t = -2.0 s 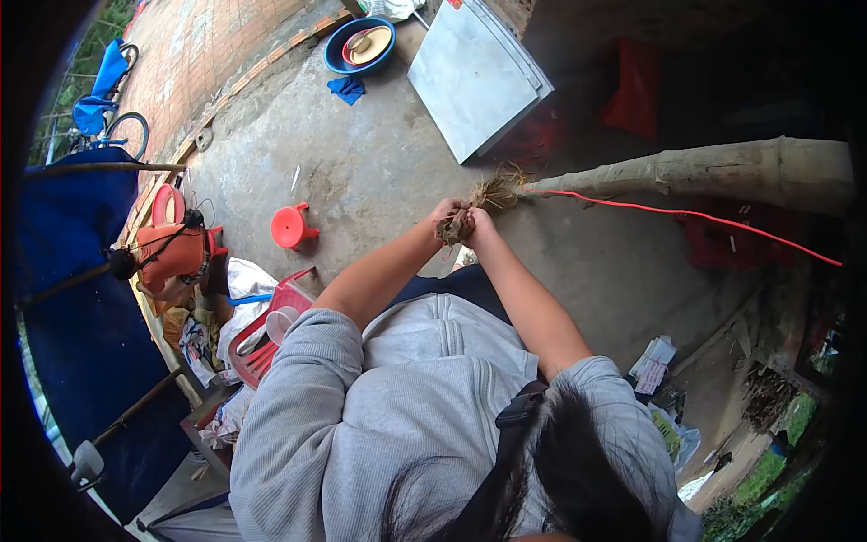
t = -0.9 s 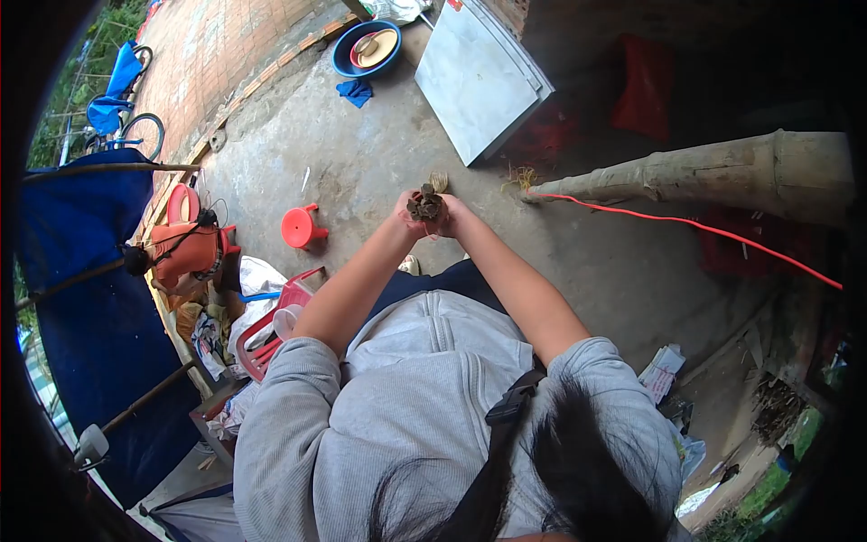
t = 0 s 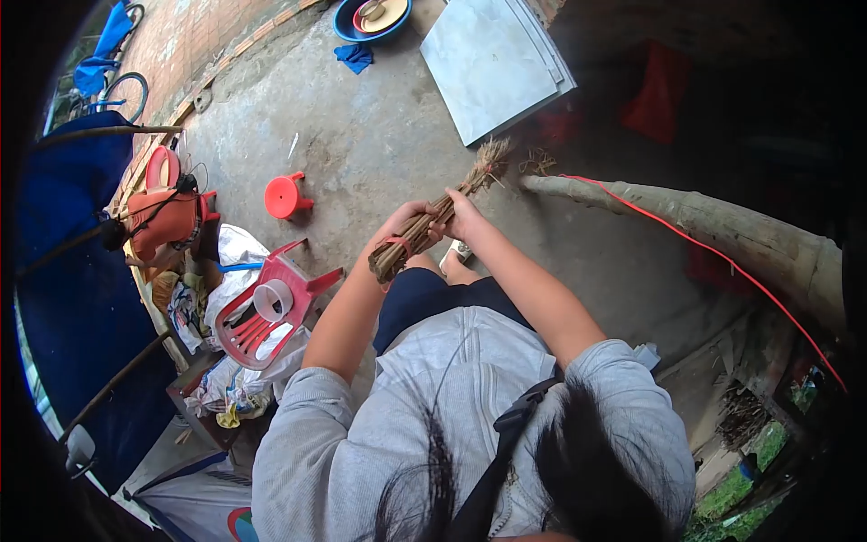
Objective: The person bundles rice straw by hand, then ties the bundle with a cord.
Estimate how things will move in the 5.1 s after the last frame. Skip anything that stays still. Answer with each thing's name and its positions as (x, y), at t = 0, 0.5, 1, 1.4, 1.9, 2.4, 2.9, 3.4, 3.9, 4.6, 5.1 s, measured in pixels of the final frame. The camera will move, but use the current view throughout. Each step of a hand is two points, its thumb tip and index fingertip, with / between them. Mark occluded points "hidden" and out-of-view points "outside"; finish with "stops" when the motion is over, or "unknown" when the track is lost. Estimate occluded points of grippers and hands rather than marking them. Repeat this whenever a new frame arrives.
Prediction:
straw bundle tied with red cord: (440, 211) (465, 207) (429, 185) (350, 158) (344, 94) (398, 133) (378, 131) (474, 286) (596, 411) (668, 371) (672, 380)
left hand: (435, 210)/(445, 214) (476, 199)/(481, 204) (425, 176)/(427, 182) (342, 146)/(353, 145) (348, 84)/(351, 89) (400, 121)/(399, 125) (385, 127)/(389, 133) (472, 266)/(473, 281) (571, 465)/(605, 443) (672, 416)/(700, 404) (689, 404)/(706, 384)
right hand: (447, 190)/(437, 200) (467, 188)/(462, 196) (432, 168)/(429, 176) (345, 142)/(342, 153) (349, 83)/(340, 94) (406, 122)/(394, 120) (383, 126)/(375, 124) (489, 268)/(483, 262) (602, 382)/(602, 373) (660, 360)/(639, 345) (649, 381)/(661, 356)

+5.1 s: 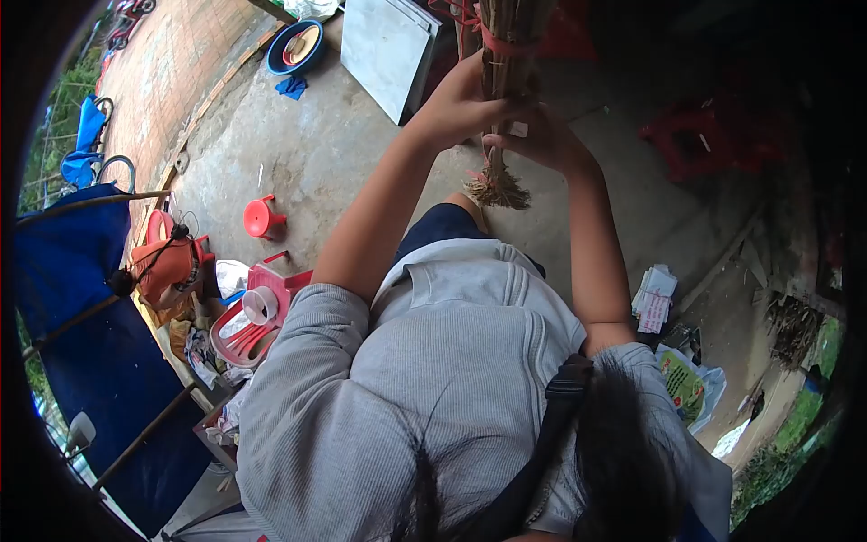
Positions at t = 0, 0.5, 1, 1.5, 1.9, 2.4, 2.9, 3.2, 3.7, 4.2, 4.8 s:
straw bundle tied with red cord: (501, 108) (539, 27) (541, 9) (528, 31) (516, 33) (470, 121) (300, 132) (284, 94) (227, 137) (204, 145) (264, 27)
left hand: (529, 106)/(532, 72) (565, 24)/(555, 6) (559, 6)/outside (531, 29)/(528, 20) (537, 12)/(520, 10) (491, 102)/(473, 76) (326, 110)/(307, 108) (299, 84)/(271, 75) (205, 134)/(220, 138) (213, 135)/(214, 141) (258, 15)/(262, 23)
right hand: (495, 142)/(495, 112) (539, 64)/(526, 43) (546, 34)/(525, 22) (513, 36)/(510, 37) (517, 44)/(504, 40) (500, 173)/(486, 173) (347, 143)/(349, 189) (278, 80)/(258, 101) (225, 138)/(229, 144) (195, 142)/(197, 149) (271, 20)/(272, 25)

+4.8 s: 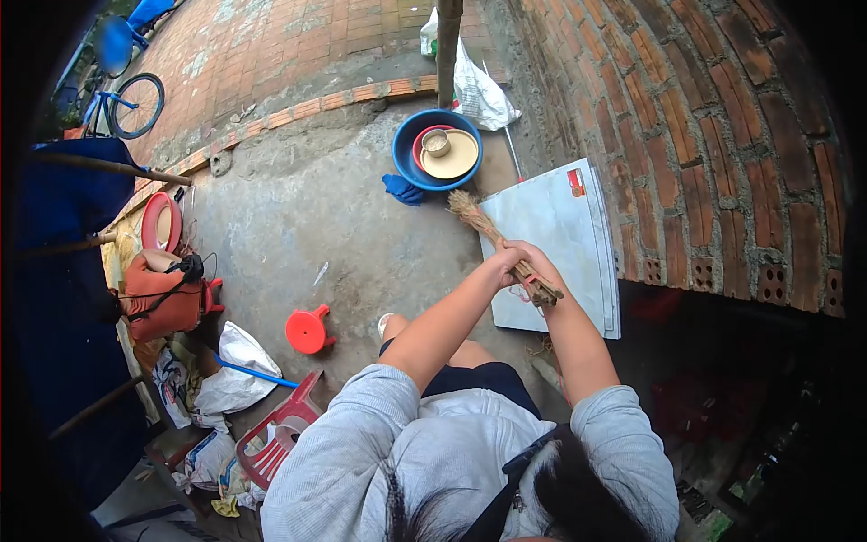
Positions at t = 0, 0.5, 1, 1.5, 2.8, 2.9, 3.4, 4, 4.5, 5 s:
straw bundle tied with red cord: (508, 253) (449, 175) (404, 156) (361, 229) (251, 112) (260, 118) (270, 130) (265, 144) (279, 169) (289, 218)
left hand: (528, 258)/(506, 237) (451, 178)/(449, 166) (412, 154)/(420, 150) (354, 225)/(366, 212) (255, 122)/(261, 125) (277, 134)/(282, 139) (266, 123)/(273, 131) (271, 146)/(275, 154) (277, 163)/(279, 170) (309, 222)/(316, 232)
right hand: (515, 239)/(509, 243) (448, 172)/(441, 175) (408, 147)/(395, 147) (365, 209)/(355, 209) (252, 116)/(246, 120) (261, 116)/(253, 122) (276, 124)/(267, 132) (272, 142)/(264, 147) (289, 170)/(281, 173) (302, 205)/(292, 208)

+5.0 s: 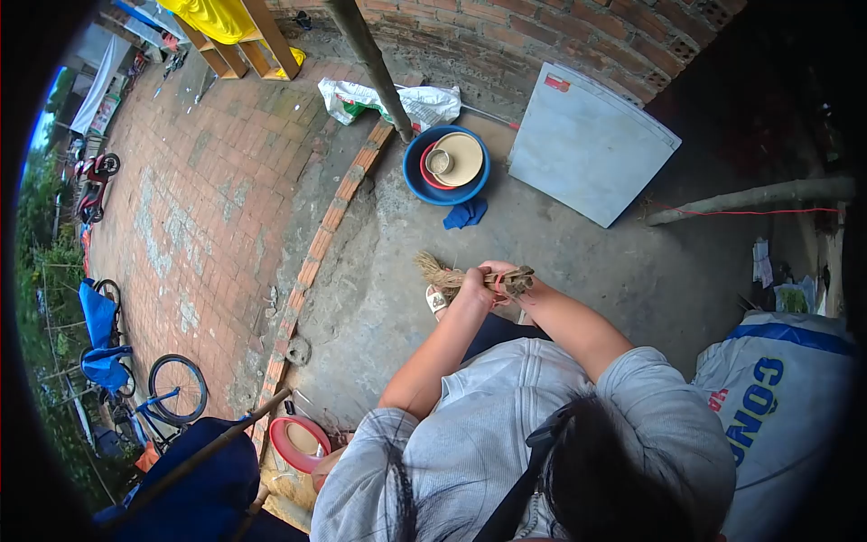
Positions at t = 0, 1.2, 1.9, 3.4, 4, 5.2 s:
straw bundle tied with red cord: (474, 279) (549, 211) (547, 161) (542, 152) (541, 144) (357, 168)
left hand: (489, 267)/(501, 267) (551, 203)/(554, 204) (554, 147)/(558, 148) (534, 138)/(537, 133) (553, 141)/(551, 141) (346, 146)/(352, 142)
right hand: (481, 255)/(471, 269) (548, 203)/(536, 204) (533, 159)/(530, 170) (532, 151)/(521, 158) (536, 138)/(529, 143) (355, 171)/(355, 177)

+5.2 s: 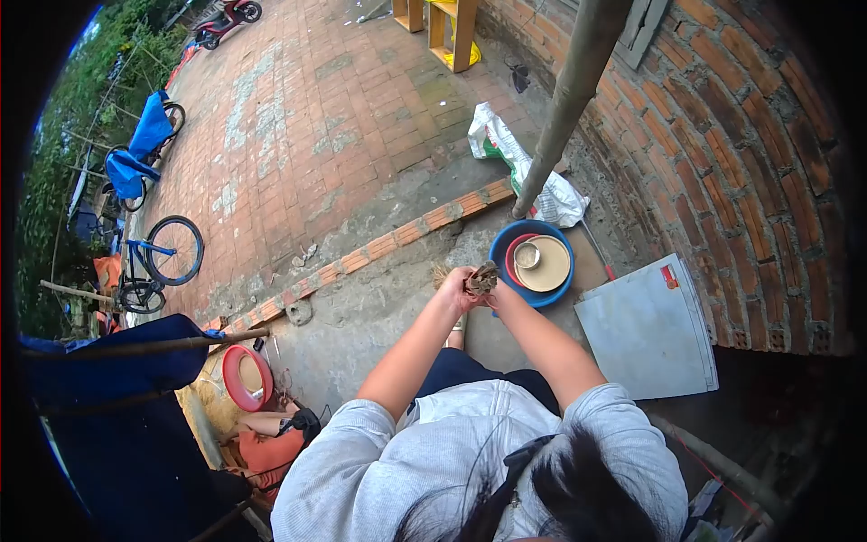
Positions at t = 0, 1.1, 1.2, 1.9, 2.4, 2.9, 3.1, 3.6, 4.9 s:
straw bundle tied with red cord: (470, 280) (449, 259) (442, 264) (339, 312) (402, 235) (390, 213) (432, 221) (433, 257) (568, 418)
left hand: (477, 268)/(485, 273) (453, 262)/(453, 268) (445, 268)/(446, 272) (336, 327)/(345, 324) (388, 243)/(397, 246) (404, 221)/(407, 224) (434, 230)/(437, 235) (433, 261)/(438, 267) (567, 416)/(567, 420)
right hand: (464, 267)/(460, 273) (446, 254)/(438, 258) (439, 259)/(430, 262) (333, 311)/(335, 317) (400, 241)/(406, 242) (393, 212)/(388, 220) (431, 224)/(424, 231) (428, 254)/(425, 259) (571, 415)/(566, 414)

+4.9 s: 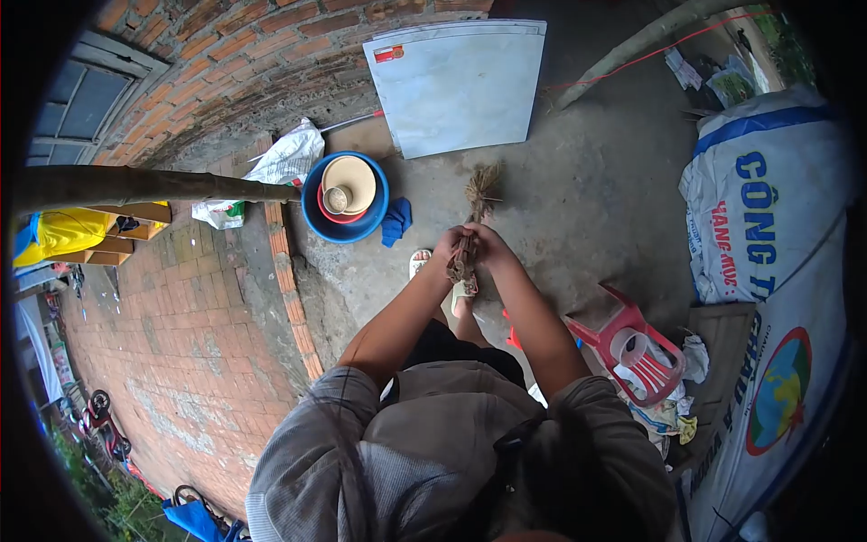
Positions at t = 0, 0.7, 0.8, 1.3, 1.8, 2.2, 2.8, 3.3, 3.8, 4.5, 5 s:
straw bundle tied with red cord: (471, 230) (558, 200) (564, 191) (486, 187) (466, 204) (394, 195) (420, 135) (390, 111) (387, 107) (402, 92) (384, 110)
left hand: (469, 231)/(474, 232) (557, 197)/(560, 203) (559, 187)/(563, 191) (490, 184)/(496, 182) (459, 205)/(462, 205) (393, 192)/(400, 191) (410, 122)/(409, 111) (387, 96)/(393, 94) (401, 94)/(404, 97) (403, 78)/(412, 77) (398, 96)/(389, 98)
right hand: (470, 225)/(466, 232) (550, 192)/(544, 198) (554, 186)/(551, 189) (481, 185)/(484, 190) (454, 205)/(455, 209) (388, 189)/(388, 199) (413, 132)/(420, 137) (384, 113)/(388, 118) (379, 112)/(385, 126) (390, 96)/(397, 107) (372, 112)/(374, 120)

